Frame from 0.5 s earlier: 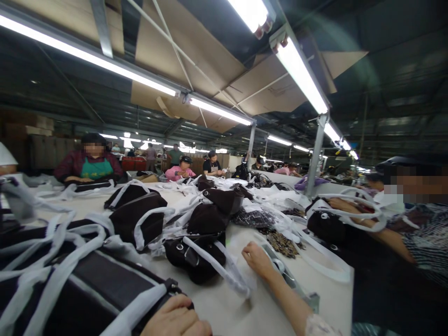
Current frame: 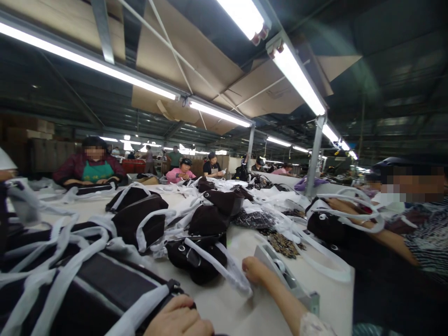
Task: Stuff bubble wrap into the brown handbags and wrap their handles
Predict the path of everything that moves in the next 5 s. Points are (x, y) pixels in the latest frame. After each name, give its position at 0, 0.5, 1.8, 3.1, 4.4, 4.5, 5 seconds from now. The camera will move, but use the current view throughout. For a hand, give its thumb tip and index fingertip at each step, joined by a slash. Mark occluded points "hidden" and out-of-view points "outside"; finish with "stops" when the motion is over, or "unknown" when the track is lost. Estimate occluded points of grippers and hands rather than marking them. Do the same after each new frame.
dark brown handbag with wrapped handles: hidden (84, 317) outside (91, 327) (94, 331) outside outside
white foam wrap strip: hidden (244, 259) (253, 306) (234, 327) outside outside outside
right hand: (239, 270)/(241, 269) (249, 268)/(254, 272) (232, 314)/(231, 306) (208, 329)/outside outside/(185, 310) outside unknown

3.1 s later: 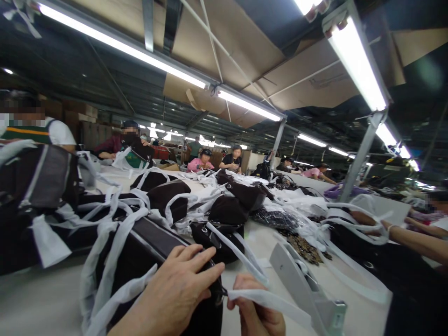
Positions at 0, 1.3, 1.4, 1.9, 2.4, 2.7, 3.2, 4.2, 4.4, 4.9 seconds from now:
dark brown handbag with wrapped handles: (146, 269) (149, 272) (138, 288) (112, 285) (156, 264) (197, 282) (203, 288) (189, 301) (186, 303) (196, 295)
white foam wrap strip: (266, 301) (227, 321) outside outside outside outside outside outside outside outside
left hand: (201, 284)/(225, 269) (199, 289)/(214, 287) outside unknown
right hand: (242, 296)/(233, 304) (230, 312)/(219, 276) (210, 334)/(191, 314) outside outside/(135, 335) outside/(129, 287) outside outside outside outside

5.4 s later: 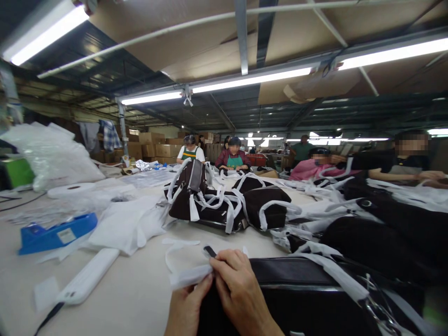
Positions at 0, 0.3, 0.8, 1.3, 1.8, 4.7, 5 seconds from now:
dark brown handbag with wrapped handles: (298, 299) (298, 301) (294, 298) (296, 306) (291, 302) (267, 293) (305, 312)
white foam wrap strip: (191, 275) (193, 266) (186, 277) (187, 287) (178, 305) hidden (224, 292)
left hand: (213, 272)/(215, 268) (217, 269)/(219, 272) (198, 299)/(206, 278) (179, 289)/(182, 273) (208, 289)/(203, 297) unknown
right hand: (220, 270)/(208, 270) (222, 270)/(212, 276) (208, 278)/(206, 282) (212, 274)/(211, 284) (208, 281)/(204, 287) unknown

